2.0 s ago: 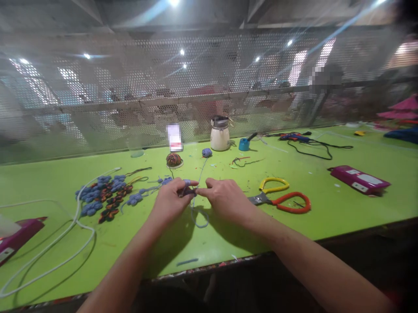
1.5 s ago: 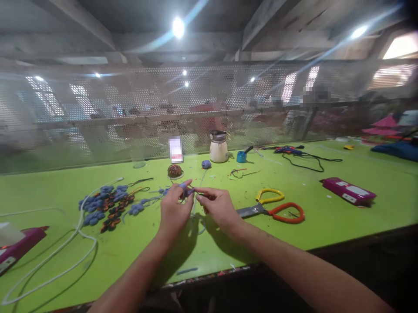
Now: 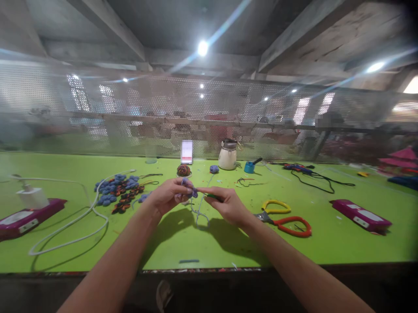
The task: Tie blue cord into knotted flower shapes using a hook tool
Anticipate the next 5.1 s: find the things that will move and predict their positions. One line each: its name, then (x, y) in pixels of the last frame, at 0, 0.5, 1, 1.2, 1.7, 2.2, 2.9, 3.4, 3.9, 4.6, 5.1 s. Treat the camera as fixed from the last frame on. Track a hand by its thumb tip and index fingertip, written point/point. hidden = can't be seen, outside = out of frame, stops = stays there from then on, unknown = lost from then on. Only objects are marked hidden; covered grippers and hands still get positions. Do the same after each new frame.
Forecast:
left hand: (194, 193)/(194, 187) (197, 195)/(201, 182) (201, 187)/(200, 180) (202, 191)/(200, 181) (203, 197)/(201, 182) (205, 193)/(202, 178) (198, 193)/(199, 177) (197, 192)/(199, 177) (196, 192)/(199, 178) (195, 192)/(193, 185) (199, 192)/(196, 173)
right hand: (206, 199)/(196, 189) (204, 195)/(200, 183) (204, 196)/(197, 187) (204, 196)/(198, 188) (203, 201)/(196, 194) (203, 193)/(203, 193) (206, 196)/(203, 193) (207, 196)/(204, 194) (208, 197)/(204, 195) (209, 199)/(204, 197) (208, 194)/(204, 192)

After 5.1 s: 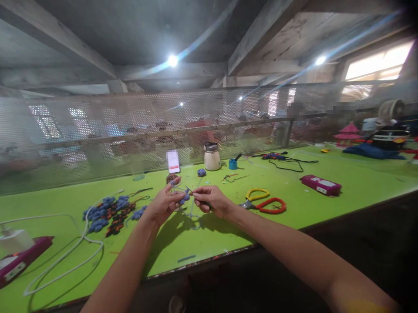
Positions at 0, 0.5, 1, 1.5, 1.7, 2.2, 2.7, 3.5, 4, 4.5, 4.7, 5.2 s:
blue knotted cord flower: (184, 198) (189, 197) (188, 208) (191, 198) (189, 199) (185, 201) (184, 203) (187, 205) (188, 198) (184, 202) (181, 202) (186, 198)
dark-handled hook tool: (201, 200) (200, 201) (198, 208) (201, 200) (199, 200) (196, 196) (195, 199) (195, 203) (199, 202) (192, 199) (198, 199) (196, 195)
left hand: (187, 196)/(182, 180) (192, 198)/(176, 174) (190, 209)/(184, 183) (192, 198)/(184, 182) (189, 198)/(185, 184) (186, 198)/(186, 184) (186, 200)/(186, 187) (189, 204)/(191, 191) (190, 195)/(185, 180) (184, 199)/(184, 185) (182, 199)/(184, 186) (185, 197)/(188, 183)
right hand: (194, 196)/(191, 195) (192, 196)/(187, 188) (190, 205)/(186, 202) (193, 194)/(189, 187) (193, 196)/(188, 189) (196, 199)/(188, 195) (202, 201)/(188, 199) (203, 209)/(188, 204) (192, 197)/(188, 194) (201, 202)/(186, 198) (197, 202)/(185, 198) (194, 197)/(188, 189)

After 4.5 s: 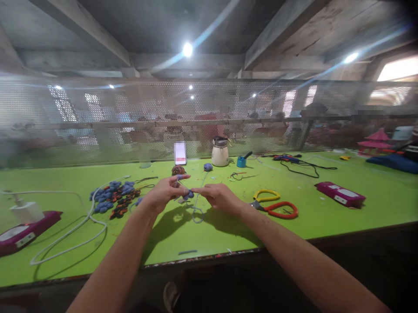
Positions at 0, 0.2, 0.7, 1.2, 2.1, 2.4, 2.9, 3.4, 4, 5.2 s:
blue knotted cord flower: (189, 195) (186, 194) (192, 191) (193, 193) (196, 190) (196, 186) (194, 189) (195, 194) (195, 196) (197, 193)
dark-handled hook tool: (197, 192) (203, 193) (202, 189) (203, 190) (208, 194) (208, 191) (206, 189) (204, 189) (206, 192) (209, 194)
left hand: (190, 192)/(190, 177) (188, 191)/(190, 178) (191, 190)/(195, 176) (192, 193)/(196, 181) (196, 193)/(190, 193) (195, 188)/(189, 182) (194, 189)/(185, 171) (184, 186)/(183, 176) (178, 173)/(185, 169) (203, 191)/(202, 180)
right hand: (206, 197)/(191, 191) (202, 196)/(191, 191) (201, 190)/(194, 182) (200, 191)/(192, 182) (201, 189)/(196, 183) (202, 187)/(197, 180) (202, 188)/(195, 180) (205, 192)/(198, 187) (208, 196)/(201, 192) (202, 191)/(198, 188)

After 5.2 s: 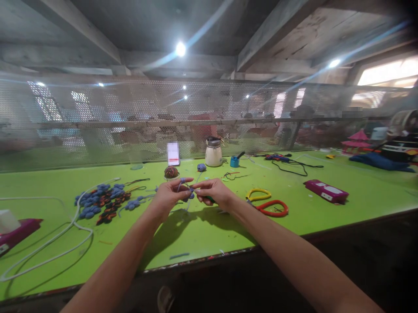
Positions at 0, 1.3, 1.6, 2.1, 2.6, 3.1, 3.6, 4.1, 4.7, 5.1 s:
blue knotted cord flower: (189, 194) (187, 190) (186, 190) (182, 187) (180, 186) (181, 187) (182, 188) (184, 189) stops
dark-handled hook tool: (202, 195) (199, 191) (196, 187) (197, 185) (196, 185) (196, 186) (196, 187) (198, 191) (200, 193) (197, 187)
left hand: (195, 192)/(194, 181) (188, 189)/(182, 172) (187, 188)/(181, 171) (183, 184)/(177, 168) (180, 183)/(176, 165) (181, 184)/(176, 166) (183, 185)/(177, 166) (186, 186)/(179, 168) (188, 186)/(182, 168) (190, 189)/(181, 168)
right hand: (194, 192)/(190, 189) (193, 188)/(188, 183) (193, 188)/(188, 182) (194, 188)/(190, 184) (195, 188)/(191, 187) (195, 189)/(191, 187) (194, 190)/(191, 189) (194, 188)/(191, 188) (193, 188)/(190, 188) (193, 187)/(187, 180)

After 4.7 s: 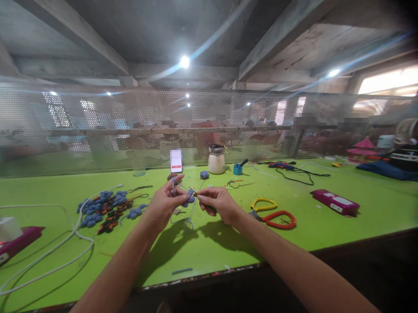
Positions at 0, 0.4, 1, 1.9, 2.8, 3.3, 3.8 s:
blue knotted cord flower: (189, 198) (191, 198) (189, 205) (195, 200) (188, 202) (190, 205) (190, 209)
left hand: (192, 195)/(186, 176) (194, 198)/(185, 176) (194, 203)/(188, 181) (196, 199)/(193, 187) (191, 199)/(191, 187) (192, 203)/(193, 191) (191, 206)/(193, 193)
right hand: (197, 198)/(194, 197) (197, 197)/(191, 188) (196, 201)/(189, 194) (198, 195)/(195, 188) (204, 202)/(192, 199) (208, 205)/(192, 202) (209, 207)/(192, 206)

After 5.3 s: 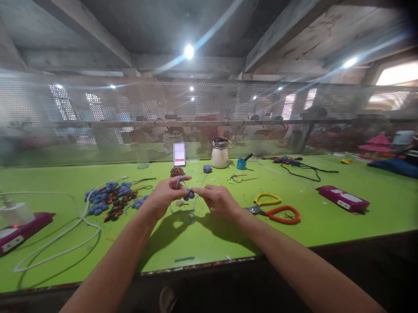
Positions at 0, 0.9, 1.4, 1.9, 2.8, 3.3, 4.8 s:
left hand: (192, 191)/(192, 178) (189, 194)/(191, 181) (187, 197)/(191, 187) (191, 196)/(190, 188) (193, 194)/(193, 181) (196, 190)/(193, 178) (196, 187)/(193, 174)
right hand: (203, 196)/(192, 190) (206, 199)/(190, 192) (204, 202)/(189, 197) (199, 196)/(190, 190) (199, 193)/(194, 187) (198, 193)/(192, 186) (200, 188)/(199, 186)

